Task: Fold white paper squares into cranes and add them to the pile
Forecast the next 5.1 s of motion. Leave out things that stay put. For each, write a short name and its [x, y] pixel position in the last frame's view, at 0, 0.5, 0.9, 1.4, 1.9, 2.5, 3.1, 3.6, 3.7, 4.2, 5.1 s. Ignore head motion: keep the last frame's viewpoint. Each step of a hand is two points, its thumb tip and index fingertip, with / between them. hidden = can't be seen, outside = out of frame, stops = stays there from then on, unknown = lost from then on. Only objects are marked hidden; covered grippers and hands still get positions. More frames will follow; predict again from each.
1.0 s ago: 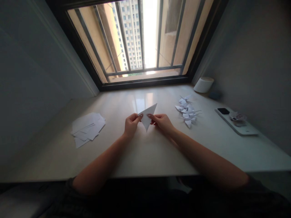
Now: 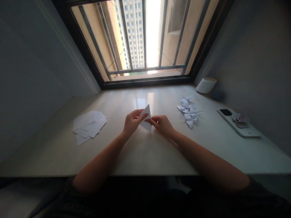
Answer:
white paper square: [146, 117] [139, 114] [136, 114] [142, 116] [148, 109] [151, 113] [149, 109] [149, 109] [150, 110] [147, 113] [147, 111]
left hand: [147, 115]/[146, 114] [141, 109]/[140, 112] [136, 107]/[137, 109] [143, 112]/[143, 114] [150, 118]/[149, 120] [153, 123]/[152, 127] [143, 114]/[142, 118] [146, 114]/[146, 115] [147, 115]/[147, 116] [135, 107]/[136, 108] [140, 109]/[140, 112]
right hand: [147, 119]/[150, 127] [143, 122]/[145, 129] [143, 121]/[145, 128] [145, 122]/[146, 121] [150, 115]/[151, 119] [163, 104]/[163, 108] [158, 107]/[158, 107] [150, 116]/[149, 116] [149, 118]/[148, 117] [147, 121]/[146, 121] [152, 112]/[150, 115]

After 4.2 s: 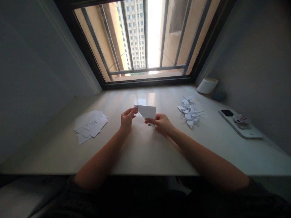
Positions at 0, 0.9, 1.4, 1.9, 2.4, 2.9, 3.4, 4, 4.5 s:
white paper square: [148, 113] [147, 111] [148, 111] [148, 112] [149, 113] [149, 111] [147, 111] [143, 108] [149, 109]
left hand: [136, 107]/[136, 108] [140, 109]/[141, 112] [141, 109]/[143, 110] [144, 113]/[145, 112] [143, 114]/[142, 114] [140, 110]/[141, 113] [137, 108]/[137, 112] [134, 107]/[133, 111] [142, 115]/[143, 116]
right hand: [147, 121]/[146, 121] [152, 112]/[150, 115] [151, 114]/[152, 115] [156, 109]/[156, 112] [159, 107]/[159, 110] [160, 107]/[160, 105] [157, 110]/[154, 105] [152, 115]/[152, 110] [160, 106]/[160, 109]

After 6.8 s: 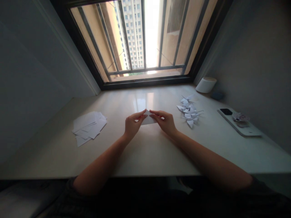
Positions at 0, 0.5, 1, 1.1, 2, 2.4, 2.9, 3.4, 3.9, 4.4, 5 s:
white paper square: [148, 119] [147, 121] [150, 115] [150, 116] [136, 107] [148, 115] [148, 113] [149, 111] [150, 113] [152, 113] [148, 112]
left hand: [147, 116]/[145, 110] [147, 116]/[146, 113] [145, 113]/[144, 114] [146, 114]/[145, 117] [131, 107]/[131, 111] [144, 113]/[142, 117] [144, 112]/[145, 111] [150, 118]/[150, 121] [152, 120]/[151, 123] [153, 121]/[151, 123] [147, 117]/[145, 118]
right hand: [151, 116]/[150, 112] [151, 116]/[149, 112] [148, 117]/[148, 117] [147, 117]/[148, 117] [151, 115]/[151, 116] [147, 118]/[149, 121] [149, 116]/[151, 121] [151, 114]/[153, 119] [162, 105]/[162, 111] [167, 104]/[164, 109] [154, 111]/[154, 109]

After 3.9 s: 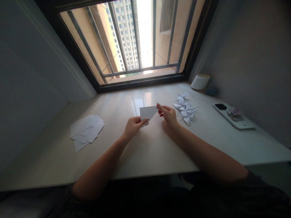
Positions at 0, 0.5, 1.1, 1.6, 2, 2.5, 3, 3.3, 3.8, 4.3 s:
white paper square: [147, 113] [148, 113] [145, 112] [146, 109] [144, 109] [142, 112] [140, 114] [139, 113] [143, 108] [145, 114]
left hand: [149, 120]/[149, 122] [150, 120]/[149, 122] [144, 118]/[143, 119] [140, 113]/[132, 106] [144, 115]/[144, 117] [134, 109]/[135, 111] [127, 107]/[129, 108] [126, 108]/[127, 110] [125, 106]/[131, 108] [146, 117]/[146, 117]
right hand: [158, 104]/[158, 110] [163, 103]/[160, 109] [151, 111]/[151, 109] [149, 114]/[152, 116] [146, 118]/[145, 119] [142, 123]/[142, 125] [141, 126]/[141, 128] [141, 125]/[141, 127] [146, 116]/[144, 120] [150, 111]/[149, 114]

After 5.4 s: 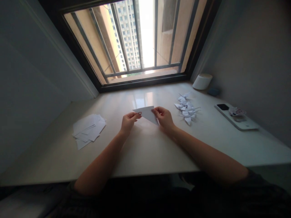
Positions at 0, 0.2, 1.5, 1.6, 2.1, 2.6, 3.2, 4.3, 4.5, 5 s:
left hand: [141, 113]/[141, 116] [140, 112]/[140, 116] [141, 112]/[141, 108] [142, 113]/[141, 108] [145, 116]/[140, 109] [146, 117]/[141, 111] [145, 117]/[142, 117] [142, 113]/[136, 108] [142, 113]/[139, 109] [142, 113]/[142, 112]
right hand: [153, 110]/[152, 114] [152, 110]/[151, 114] [149, 113]/[149, 115] [149, 114]/[149, 116] [151, 112]/[152, 114] [151, 111]/[153, 114] [157, 106]/[157, 109] [154, 109]/[154, 109] stops

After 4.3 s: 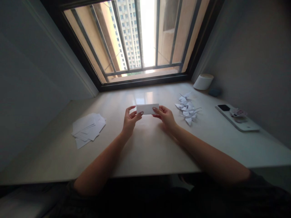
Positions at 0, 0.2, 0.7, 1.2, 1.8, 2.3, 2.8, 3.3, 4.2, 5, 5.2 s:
white paper square: [148, 109] [147, 111] [147, 112] [147, 112] [147, 118] [147, 119] [145, 115] [145, 114] [144, 115] [146, 114] [146, 115]
left hand: [142, 113]/[136, 108] [142, 113]/[139, 109] [143, 113]/[142, 112] [143, 113]/[142, 111] [146, 116]/[145, 112] [146, 116]/[145, 112] [143, 114]/[142, 109] [143, 113]/[141, 108] [141, 112]/[140, 108] [148, 117]/[149, 120] [150, 119]/[150, 121]
right hand: [154, 108]/[154, 109] [153, 109]/[154, 111] [154, 109]/[154, 111] [153, 109]/[154, 111] [150, 112]/[151, 109] [151, 111]/[151, 109] [149, 113]/[150, 110] [146, 116]/[146, 118] [148, 114]/[148, 117] [150, 113]/[150, 117] [151, 112]/[151, 117]

